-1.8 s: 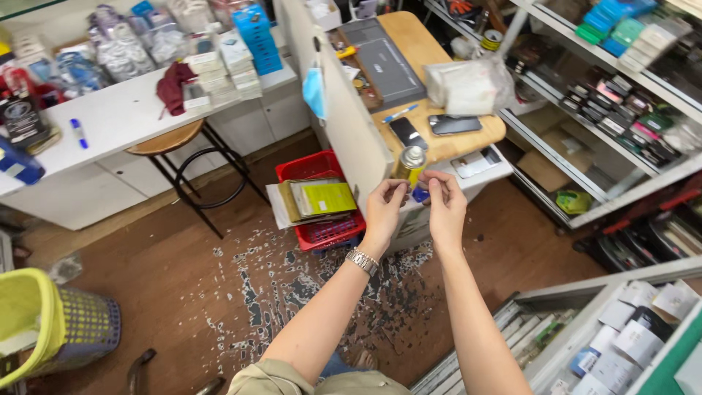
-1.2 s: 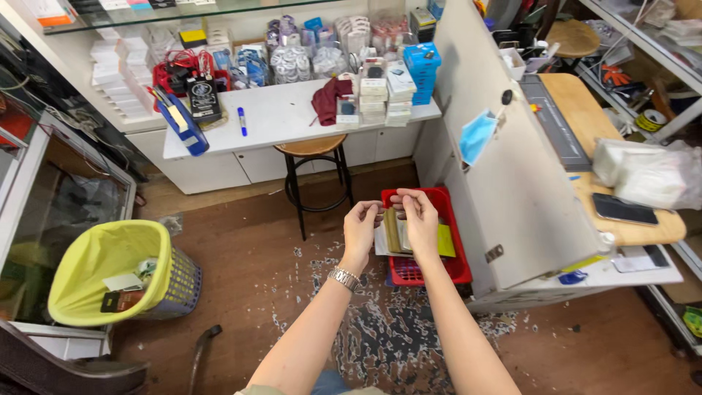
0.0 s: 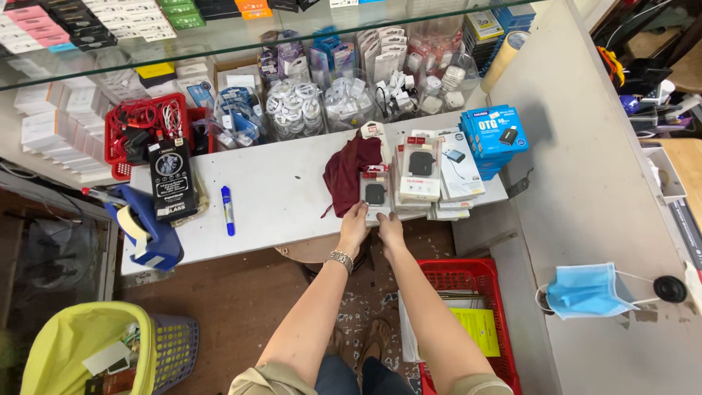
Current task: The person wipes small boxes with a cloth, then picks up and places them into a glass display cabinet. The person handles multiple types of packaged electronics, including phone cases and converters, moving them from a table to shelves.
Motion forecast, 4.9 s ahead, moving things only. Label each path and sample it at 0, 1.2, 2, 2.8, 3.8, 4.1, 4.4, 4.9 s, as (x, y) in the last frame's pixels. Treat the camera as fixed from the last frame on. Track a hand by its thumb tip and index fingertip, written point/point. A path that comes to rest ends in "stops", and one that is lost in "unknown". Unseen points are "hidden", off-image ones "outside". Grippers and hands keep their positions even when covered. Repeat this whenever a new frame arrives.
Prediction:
boxed black earbud case: (375, 194) (407, 156) (410, 161) (475, 390) outside outside outside outside
boxed black earbud case: (420, 167) (437, 160) (450, 169) outside outside outside outside outside
left hand: (363, 205)/(362, 201) (388, 165)/(398, 164) (402, 191)/(396, 170) (448, 377)/(461, 348) outside outside outside outside
right hand: (379, 214)/(389, 211) (440, 177)/(447, 180) (475, 199)/(468, 178) outside outside outside outside outside

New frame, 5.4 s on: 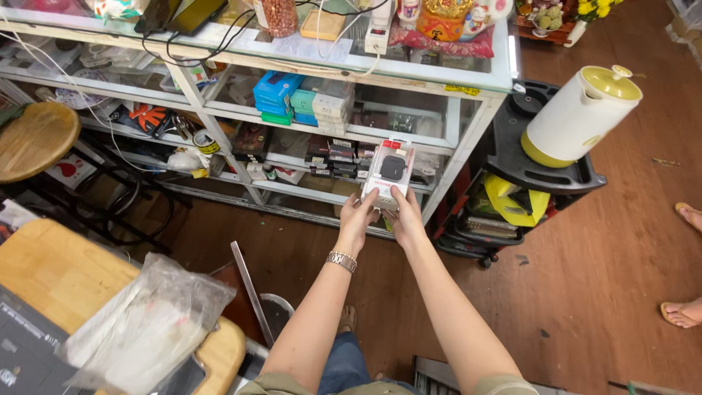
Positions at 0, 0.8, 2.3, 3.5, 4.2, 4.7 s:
boxed black earbud case: (376, 181) (350, 126) (335, 192) hidden hidden hidden
boxed black earbud case: (392, 170) (359, 121) (363, 117) (363, 117) hidden hidden
left hand: (373, 192)/(361, 191) (341, 142)/(339, 140) (298, 312)/(307, 300) outside outside outside
right hand: (394, 187)/(399, 179) (365, 138)/(373, 135) (341, 308)/(336, 292) outside outside outside

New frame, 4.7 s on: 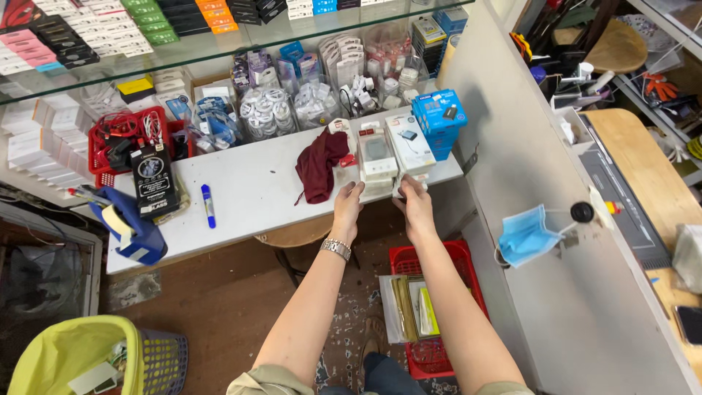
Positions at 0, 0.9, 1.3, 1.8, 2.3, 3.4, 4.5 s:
boxed black earbud case: hidden hidden (350, 129) (383, 146) (458, 221) outside outside
boxed grey earbud case: (376, 150) (367, 146) (383, 133) (409, 154) (474, 233) outside outside
left hand: (361, 183)/(356, 181) (364, 162)/(361, 164) (333, 140)/(341, 138) (374, 158)/(378, 154) (457, 234)/(447, 210) outside outside
right hand: (405, 182)/(405, 174) (381, 168)/(386, 171) (401, 151)/(400, 143) (418, 173)/(420, 164) (490, 255)/(495, 240) outside outside

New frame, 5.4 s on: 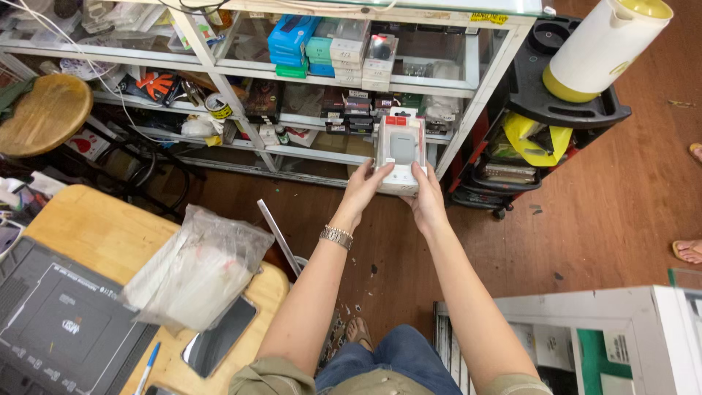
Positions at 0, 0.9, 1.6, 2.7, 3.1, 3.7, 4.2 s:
boxed black earbud case: (383, 156) (374, 62) (377, 64) hidden hidden hidden hidden
boxed grey earbud case: (401, 150) (376, 45) (387, 48) (387, 48) (387, 48) hidden hidden
left hand: (389, 166)/(373, 159) (364, 68)/(362, 67) (355, 82)/(356, 77) (300, 271)/(302, 258) outside/(228, 381) outside outside
right hand: (417, 164)/(414, 155) (382, 63)/(392, 54) (382, 76)/(391, 66) (336, 250)/(328, 238) (252, 385)/(242, 369) outside outside

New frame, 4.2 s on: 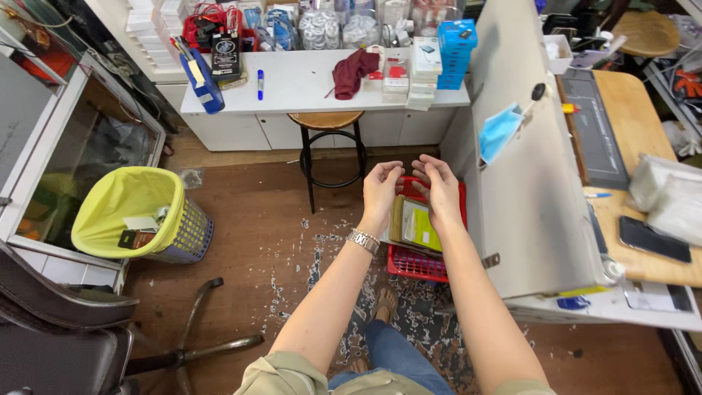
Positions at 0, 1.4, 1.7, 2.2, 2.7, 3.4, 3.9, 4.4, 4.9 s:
stack of boxed red earbud cases: (396, 77) (398, 83) (398, 90) (387, 78) (378, 57) (412, 91) (460, 199) (542, 311) outside
left hand: (397, 169)/(401, 165) (397, 87)/(385, 92) (397, 95)/(393, 106) (386, 83)/(372, 84) (370, 56)/(364, 65) (392, 82)/(394, 88) (446, 193)/(442, 183) (520, 300)/(521, 297) (613, 387)/(605, 359)
right hand: (428, 165)/(422, 158) (411, 92)/(410, 95) (410, 102)/(409, 106) (402, 95)/(405, 104) (389, 70)/(389, 75) (426, 104)/(427, 101) (462, 218)/(469, 217) (537, 332)/(555, 333) outside

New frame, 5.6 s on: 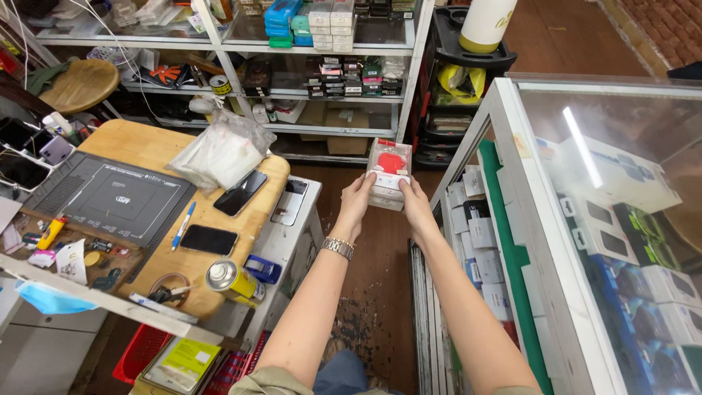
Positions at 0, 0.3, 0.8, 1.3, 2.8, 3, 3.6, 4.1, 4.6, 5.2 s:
stack of boxed red earbud cases: (389, 170) (389, 126) (388, 62) (379, 42) (369, 40) stops
left hand: (373, 176)/(373, 174) (376, 132)/(375, 132) (373, 67)/(372, 73) (366, 46)/(365, 52) (344, 60)/(344, 59) (338, 80)/(337, 79) (323, 129)/(324, 127) (305, 179)/(307, 173) (294, 257)/(298, 247) (168, 392)/(174, 373)
right hand: (402, 181)/(403, 174) (403, 138)/(404, 130) (396, 69)/(399, 68) (384, 45)/(386, 46) (355, 56)/(353, 55) (348, 70)/(344, 69) (335, 118)/(329, 117) (317, 173)/(313, 168) (311, 250)/(305, 242) (198, 374)/(190, 360)

